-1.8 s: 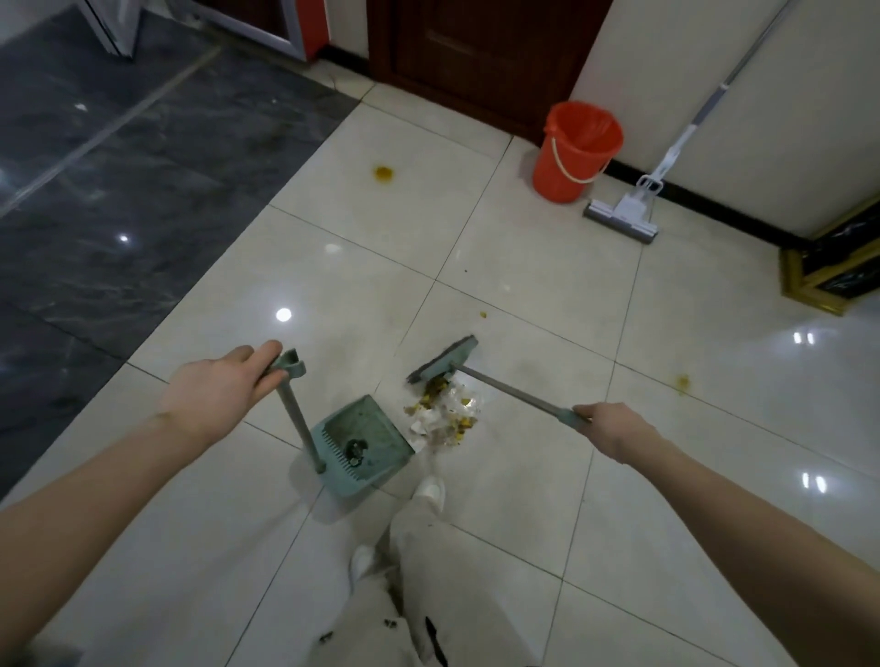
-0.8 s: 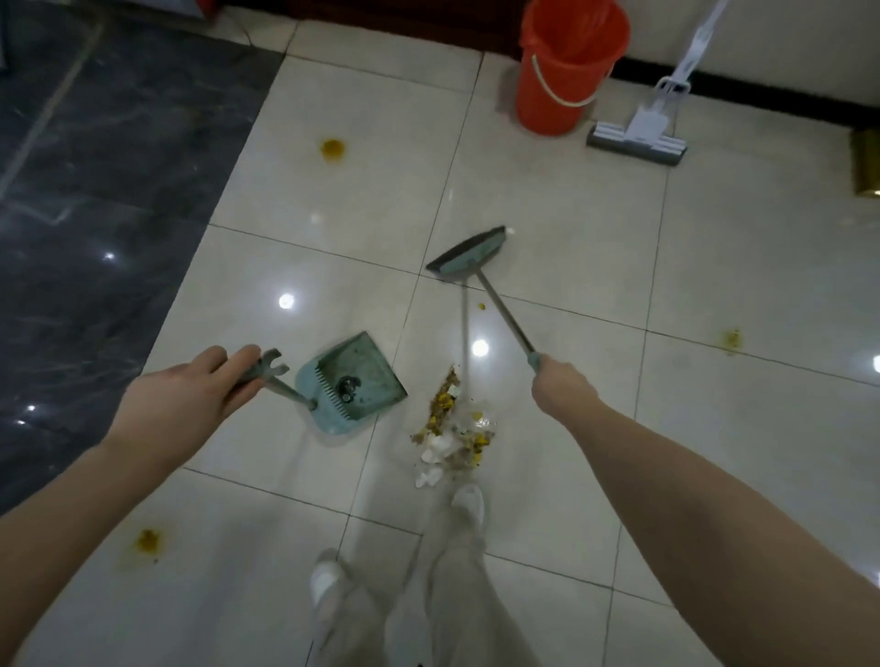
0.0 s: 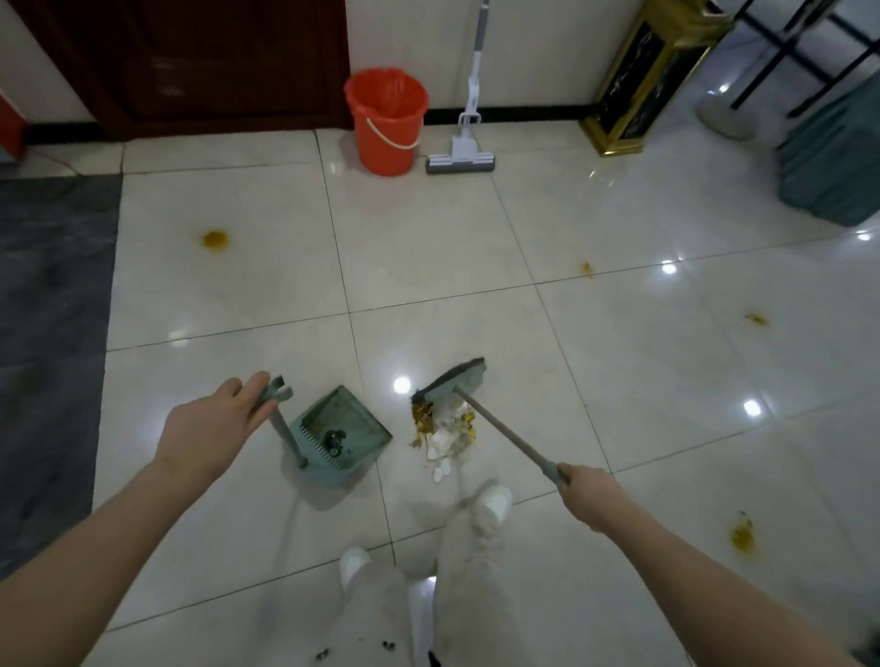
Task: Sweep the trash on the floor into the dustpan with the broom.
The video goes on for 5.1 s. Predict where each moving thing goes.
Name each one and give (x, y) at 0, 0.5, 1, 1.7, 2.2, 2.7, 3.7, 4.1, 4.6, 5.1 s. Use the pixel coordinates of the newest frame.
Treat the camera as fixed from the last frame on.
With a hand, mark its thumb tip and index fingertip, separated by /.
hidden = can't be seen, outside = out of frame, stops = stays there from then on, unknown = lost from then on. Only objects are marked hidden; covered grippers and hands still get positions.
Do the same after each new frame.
green broom with metal handle: (484, 413) (370, 378) (374, 400) (489, 436) (476, 471) (570, 463) (529, 486) (525, 450) (516, 465) (475, 592)
green long-handled dustpan: (331, 436) (282, 494) (266, 493) (344, 501) (405, 586) (494, 606) (370, 579) (405, 566) (458, 544) (427, 603)
pile of tissue, plastic and food scraps: (444, 433) (424, 438) (424, 438) (459, 464) (505, 477) (539, 474) (473, 482) (473, 482) (492, 474) (471, 562)
left hand: (271, 405)/(256, 386) (205, 465)/(192, 442) (206, 462)/(192, 444) (296, 466)/(273, 449) (307, 561)/(297, 538) (432, 562)/(388, 537) (344, 548)/(332, 528) (371, 547)/(360, 528) (432, 528)/(417, 507) (429, 544)/(414, 520)
right hand: (562, 476)/(556, 478) (447, 406)/(444, 409) (474, 440)/(467, 440) (593, 489)/(591, 486) (580, 486)/(570, 483) (696, 468)/(684, 461) (590, 571)/(592, 594) (555, 520)/(548, 535) (545, 561)/(531, 543) outside

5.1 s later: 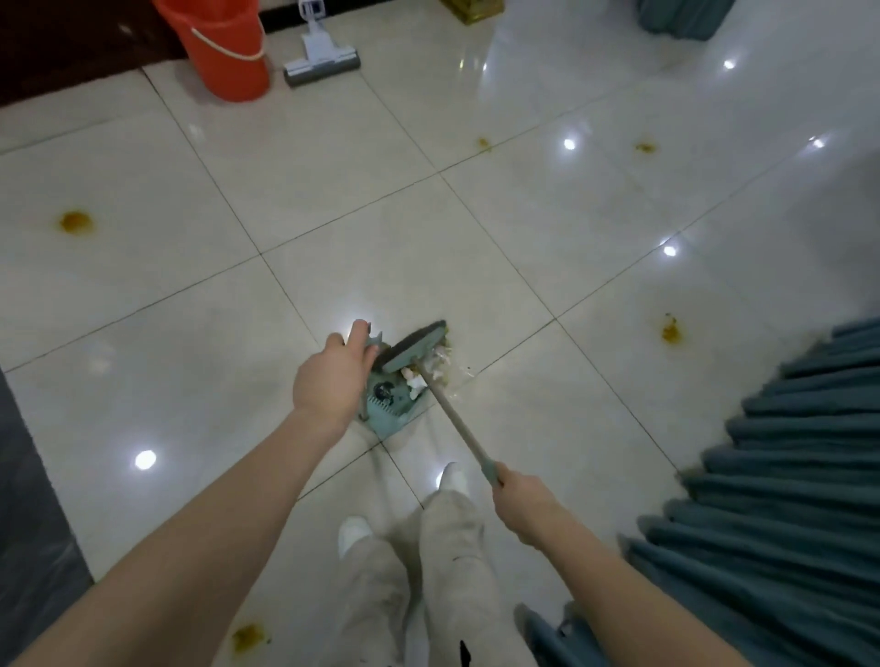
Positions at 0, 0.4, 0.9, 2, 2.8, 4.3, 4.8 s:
green broom with metal handle: (439, 393) (461, 378) (490, 374) (529, 434) (558, 538) (545, 566) (543, 500)
green long-handled dustpan: (389, 395) (384, 414) (403, 424) (417, 491) (471, 541) (465, 586) (452, 619)
pile of tissue, plastic and food scraps: (428, 373) (415, 399) (426, 392) (434, 465) (473, 513) (471, 549) (461, 582)
left hand: (372, 344)/(355, 335) (361, 379)/(346, 364) (383, 396)/(370, 384) (386, 471)/(372, 451) (450, 505)/(430, 487) (436, 545)/(413, 532) (409, 601)/(388, 585)
right hand: (501, 478)/(490, 472) (547, 442)/(542, 448) (514, 453)/(505, 450) (611, 532)/(593, 520) (637, 663)/(629, 651) outside/(628, 662) (642, 577)/(634, 568)

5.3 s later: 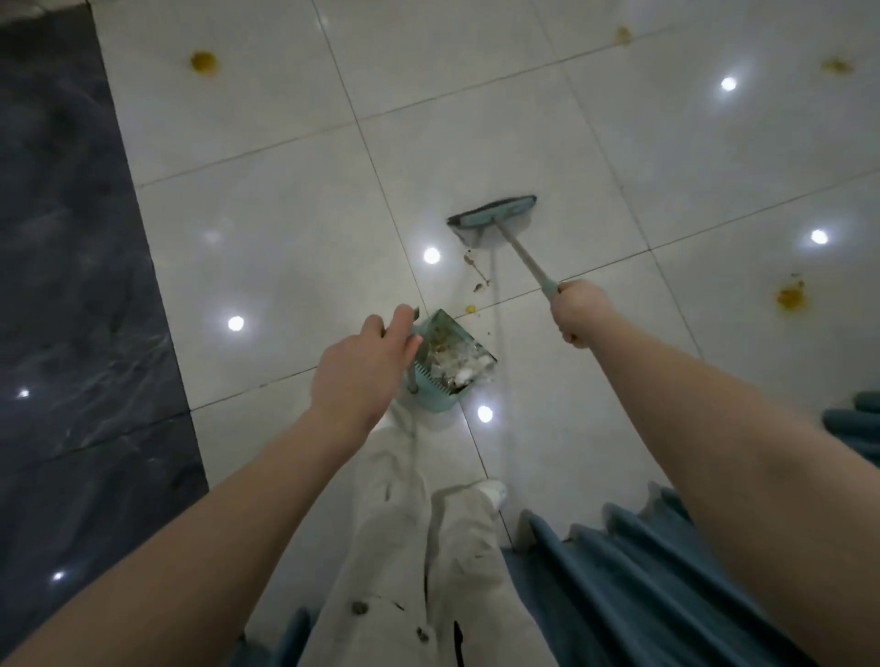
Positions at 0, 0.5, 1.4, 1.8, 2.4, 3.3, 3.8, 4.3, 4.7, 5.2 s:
green broom with metal handle: (512, 241) (508, 343) (554, 346) (517, 406) (550, 378) (546, 409) (528, 355) (531, 445) (578, 411) (572, 478)
green long-handled dustpan: (443, 363) (432, 373) (439, 398) (438, 407) (433, 444) (439, 452) (439, 434) (443, 451) (456, 482) (464, 487)
pile of tissue, plastic and food scraps: (458, 360) (445, 372) (450, 392) (449, 401) (449, 437) (451, 449) (451, 429) (454, 452) (474, 478) (479, 485)
left hand: (413, 334)/(397, 321) (409, 328)/(392, 314) (412, 362)/(396, 345) (413, 365)/(396, 348) (407, 407)/(393, 386) (407, 423)/(392, 400) (411, 410)/(394, 392) (414, 411)/(398, 397) (423, 448)/(407, 432) (434, 465)/(418, 447)
right hand: (561, 301)/(559, 312) (575, 464)/(577, 459) (583, 445)/(576, 439) (592, 538)/(590, 522) (630, 479)/(625, 485) (665, 523)/(659, 523) (579, 454)/(583, 454) (657, 581)/(656, 559) (677, 524)/(672, 531) (668, 633)/(659, 613)

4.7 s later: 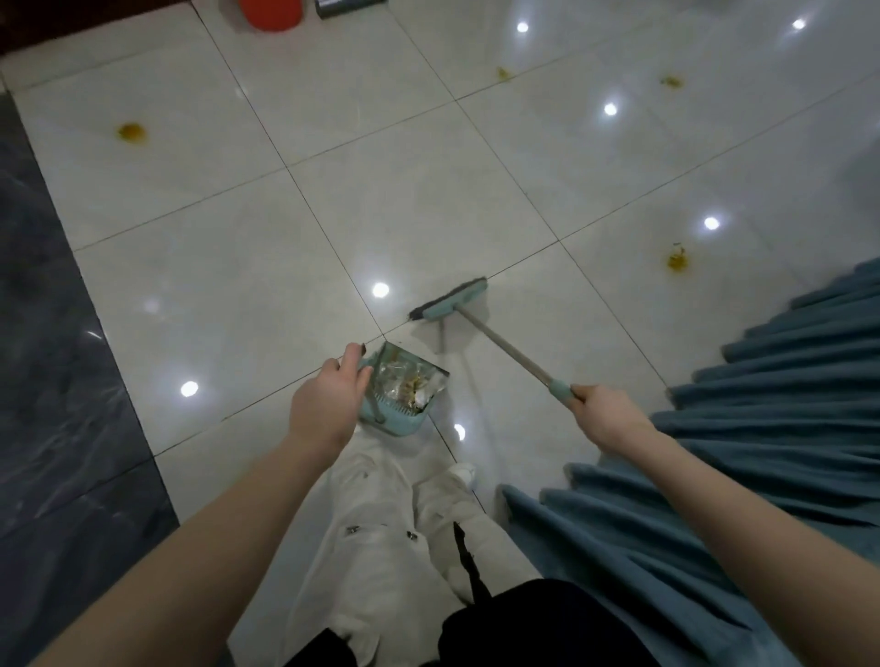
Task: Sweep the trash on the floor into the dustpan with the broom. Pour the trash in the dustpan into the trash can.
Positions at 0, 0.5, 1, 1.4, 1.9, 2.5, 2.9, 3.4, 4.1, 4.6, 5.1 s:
green broom with metal handle: (485, 330) (495, 389) (495, 360) (456, 309) (432, 382) (488, 359) (496, 413) (504, 412) (539, 244) (474, 17) outside
green long-handled dustpan: (397, 392) (405, 395) (399, 410) (375, 395) (348, 381) (370, 425) (383, 425) (375, 426) (381, 272) (358, 72) outside
pile of tissue, plastic and food scraps: (411, 386) (416, 391) (416, 403) (389, 388) (356, 379) (385, 421) (396, 423) (394, 427) (400, 274) (376, 70) outside
left hand: (366, 367)/(353, 361) (377, 379)/(364, 372) (353, 384)/(337, 380) (325, 378)/(307, 378) (313, 380)/(297, 373) (330, 410)/(320, 397) (349, 421)/(338, 406) (312, 418)/(301, 398) (300, 200)/(271, 179) outside outside
right hand: (567, 391)/(569, 404) (580, 479)/(576, 474) (591, 409)/(592, 420) (514, 365)/(520, 380) (524, 472)/(518, 455) (568, 431)/(572, 440) (563, 509)/(564, 502) (614, 497)/(607, 502) (636, 341)/(634, 337) (580, 88)/(578, 96) outside

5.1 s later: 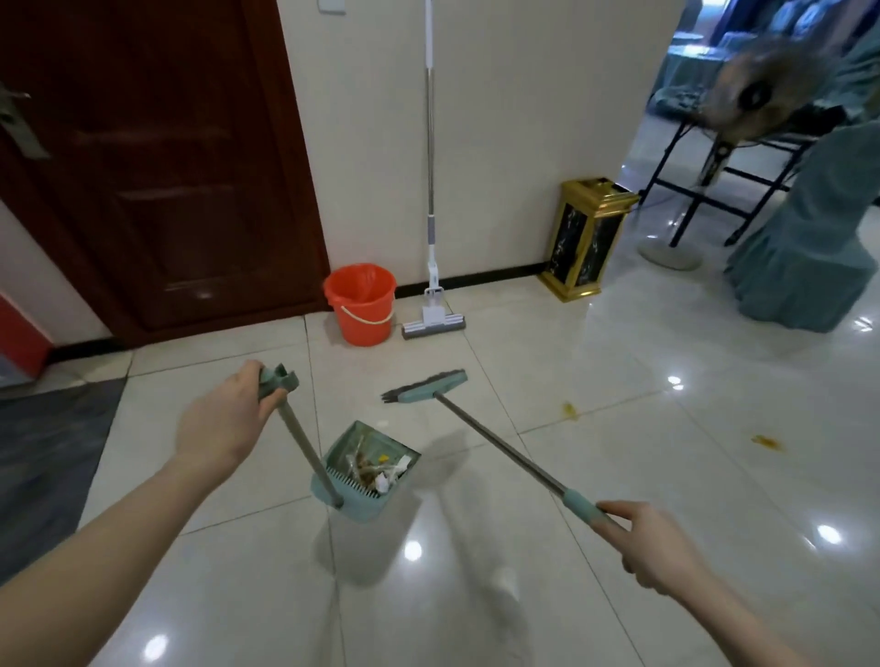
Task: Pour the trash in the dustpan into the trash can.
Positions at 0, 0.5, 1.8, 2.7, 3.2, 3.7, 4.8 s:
green broom with metal handle: (474, 424) (462, 245) (399, 182) (410, 176) (413, 189) (408, 184) (429, 171)
green long-handled dustpan: (356, 470) (384, 258) (367, 172) (380, 177) (383, 173) (385, 178) (381, 184)
pile of tissue, plastic and food scraps: (375, 469) (397, 258) (376, 178) (386, 185) (387, 182) (389, 186) (386, 191)
left hand: (282, 388)/(259, 385) (327, 193)/(304, 183) (355, 164)/(352, 153) (363, 174)/(372, 165) (372, 173)/(376, 162) stops
right hand: (591, 513)/(591, 510) (548, 279)/(545, 281) (441, 202)/(442, 210) (448, 197)/(448, 203) (460, 207)/(456, 211) (448, 206)/(443, 209) (481, 180)/(484, 181)

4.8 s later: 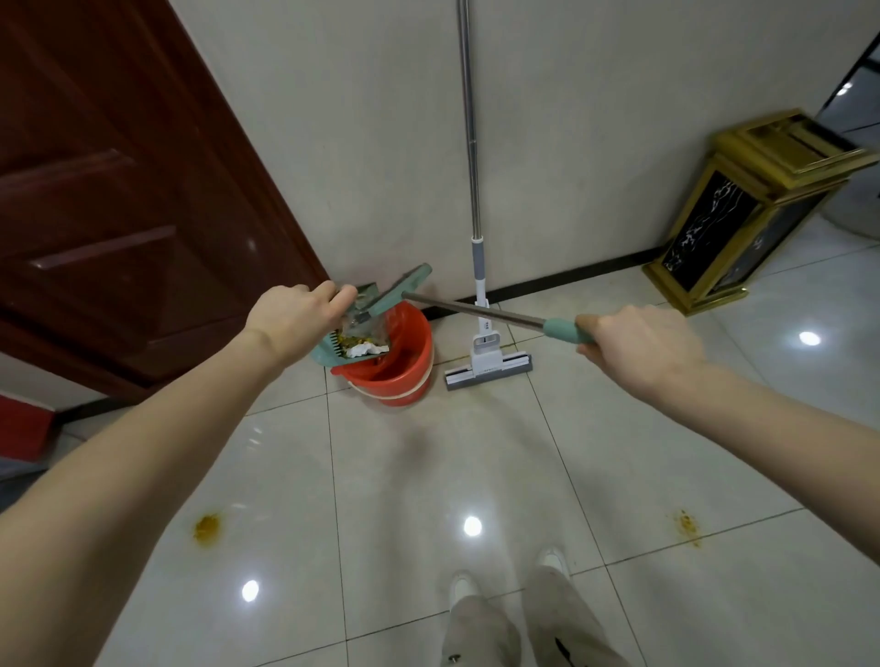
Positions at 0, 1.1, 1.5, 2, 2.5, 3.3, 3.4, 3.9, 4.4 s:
green broom with metal handle: (448, 305) (411, 353) (418, 347) (425, 349) (415, 350) (428, 346) (421, 348) (457, 361) (410, 368)
green long-handled dustpan: (346, 331) (356, 326) (362, 325) (353, 323) (353, 319) (365, 324) (361, 324) (367, 321) (371, 311)
pile of tissue, plastic and food scraps: (360, 347) (373, 352) (384, 352) (375, 356) (380, 354) (390, 360) (390, 359) (395, 353) (414, 355)
left hand: (325, 317)/(333, 289) (350, 339)/(346, 317) (364, 351)/(356, 327) (339, 346)/(353, 327) (345, 334)/(365, 322) (343, 352)/(368, 340) (348, 348)/(367, 334) (336, 345)/(360, 329) (344, 332)/(366, 319)
right hand: (577, 337)/(585, 327) (475, 414)/(478, 442) (489, 405)/(480, 401) (500, 420)/(489, 409) (466, 428)/(454, 419) (483, 431)/(475, 417) (470, 436)/(459, 425) (515, 450)/(506, 434) (455, 450)/(444, 443)

